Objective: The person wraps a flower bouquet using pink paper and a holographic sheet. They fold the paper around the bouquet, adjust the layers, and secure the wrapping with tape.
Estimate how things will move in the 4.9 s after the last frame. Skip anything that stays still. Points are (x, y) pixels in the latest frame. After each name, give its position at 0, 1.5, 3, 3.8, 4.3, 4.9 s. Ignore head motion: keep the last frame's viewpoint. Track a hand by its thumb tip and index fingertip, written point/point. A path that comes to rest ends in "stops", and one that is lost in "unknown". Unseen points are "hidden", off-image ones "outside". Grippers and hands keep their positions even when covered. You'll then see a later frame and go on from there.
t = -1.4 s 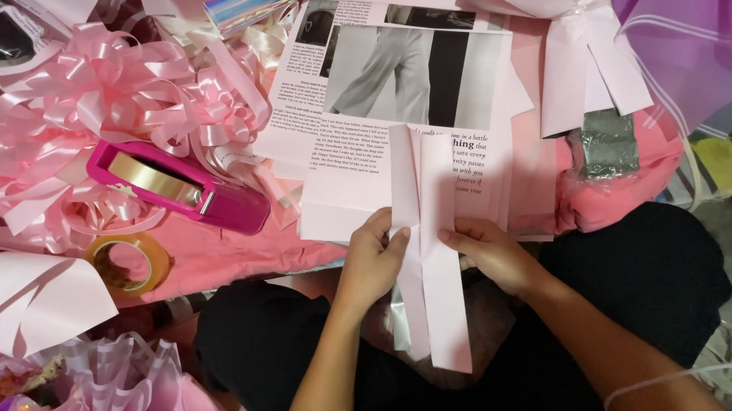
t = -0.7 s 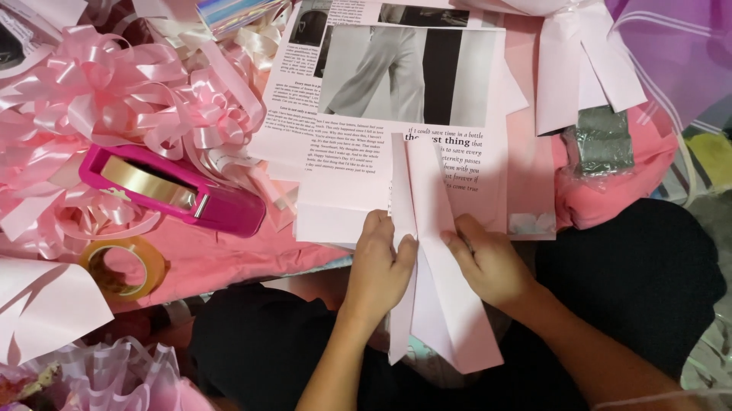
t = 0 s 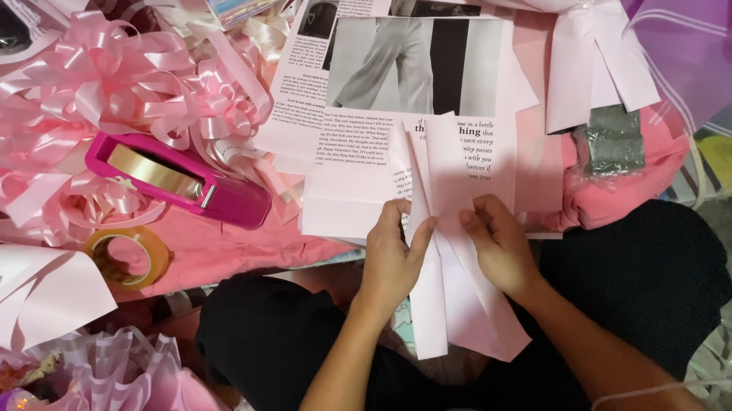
folded pink printed paper sheet: (446, 240) (437, 233) (437, 240) (453, 250) (441, 249) (388, 226)
flower bouquet in holographic and pink wrap: (591, 40) (591, 40) (591, 40) (591, 40) (585, 27) (558, 20)
left hand: (430, 222)/(414, 215) (433, 216)/(427, 182) (444, 247)/(447, 197) (447, 264)/(462, 231) (446, 255)/(453, 250) (401, 253)/(385, 218)
right hand: (467, 211)/(467, 219) (430, 270)/(443, 198) (472, 153)/(467, 154) (481, 146)/(474, 141) (564, 48)/(611, 4) outside/(515, 6)

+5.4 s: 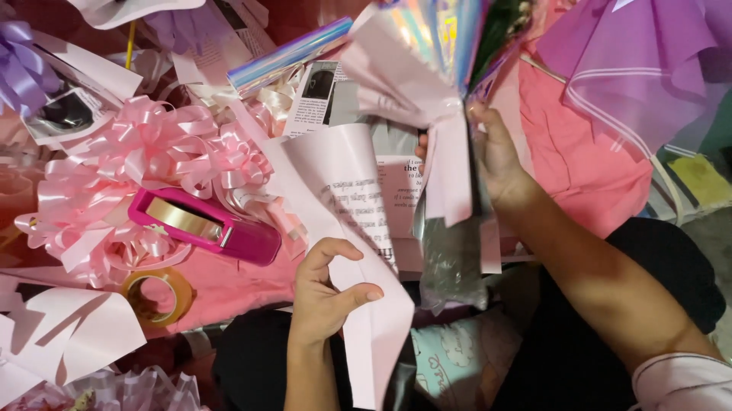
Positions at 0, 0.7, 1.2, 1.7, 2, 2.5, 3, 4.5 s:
folded pink printed paper sheet: (366, 257) (399, 173) (375, 171) (357, 177) (332, 195) (348, 192) (353, 194) (404, 147)
flower bouquet in holographic and pink wrap: (446, 114) (454, 104) (448, 111) (442, 117) (435, 128) (444, 122) (443, 124) (449, 139)
left hand: (381, 290)/(355, 260) (413, 191)/(406, 163) (417, 188)/(394, 163) (389, 195)/(383, 169) (394, 198)/(386, 172) (429, 197)/(409, 174) (401, 202)/(405, 173) (426, 199)/(367, 172)
right hand: (472, 105)/(424, 128) (423, 155)/(416, 165) (414, 160)/(411, 158) (406, 175)/(414, 162) (395, 192)/(404, 180) (406, 186)/(393, 173) (423, 201)/(408, 194) (428, 164)/(442, 166)

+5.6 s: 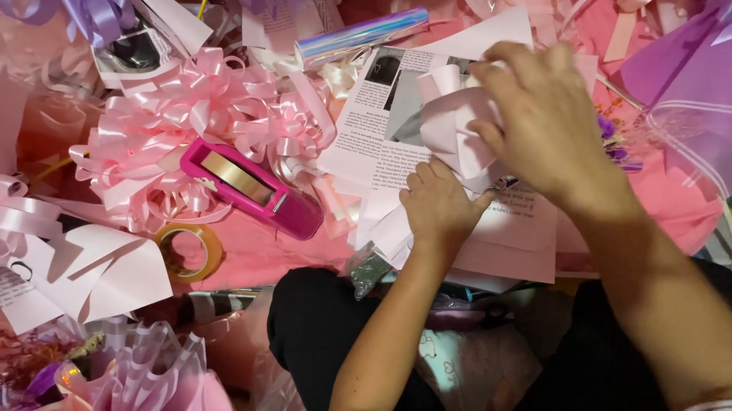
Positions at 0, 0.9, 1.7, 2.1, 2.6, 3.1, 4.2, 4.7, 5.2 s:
folded pink printed paper sheet: (457, 137) (487, 155) (495, 157) (495, 158) (501, 158) (497, 157) (505, 148) (491, 123) (484, 124)
flower bouquet in holographic and pink wrap: (492, 160) (489, 177) (496, 177) (496, 178) (510, 164) (538, 158) (547, 155) (534, 144) (530, 140)
left hand: (494, 196)/(435, 171) (510, 204)/(439, 188) (510, 213)/(441, 187) (498, 198)/(442, 185) (474, 205)/(444, 176) (472, 214)/(446, 174) (484, 227)/(445, 176) (482, 180)/(446, 152) (471, 167)/(440, 153)
right hand: (473, 125)/(473, 62) (462, 80)/(495, 103) (487, 85)/(491, 103) (522, 61)/(510, 70) (474, 237)/(479, 224) (483, 198)/(481, 181) (487, 184)/(477, 182) (481, 160)/(467, 162) (462, 170)/(457, 164)

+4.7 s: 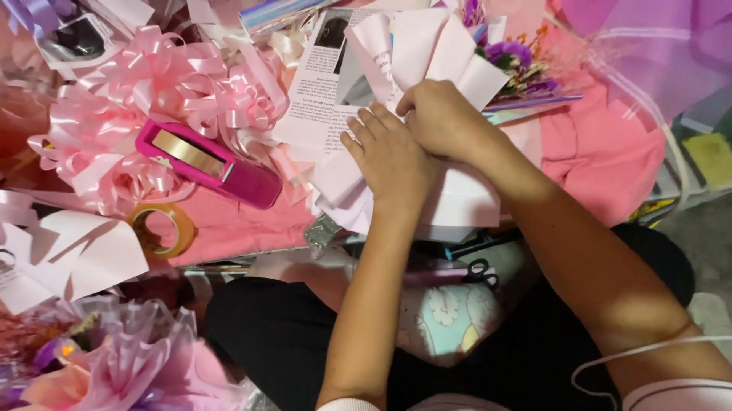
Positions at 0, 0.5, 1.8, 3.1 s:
folded pink printed paper sheet: (414, 74) (411, 77) (401, 93) (396, 73)
flower bouquet in holographic and pink wrap: (457, 91) (457, 88) (434, 103) (448, 102)
left hand: (411, 133)/(374, 108) (406, 122)/(377, 111) (442, 144)/(381, 124) (416, 139)/(389, 126)
right hand: (411, 113)/(400, 117) (392, 125)/(390, 120) (441, 58)/(447, 62) (356, 120)/(371, 95)

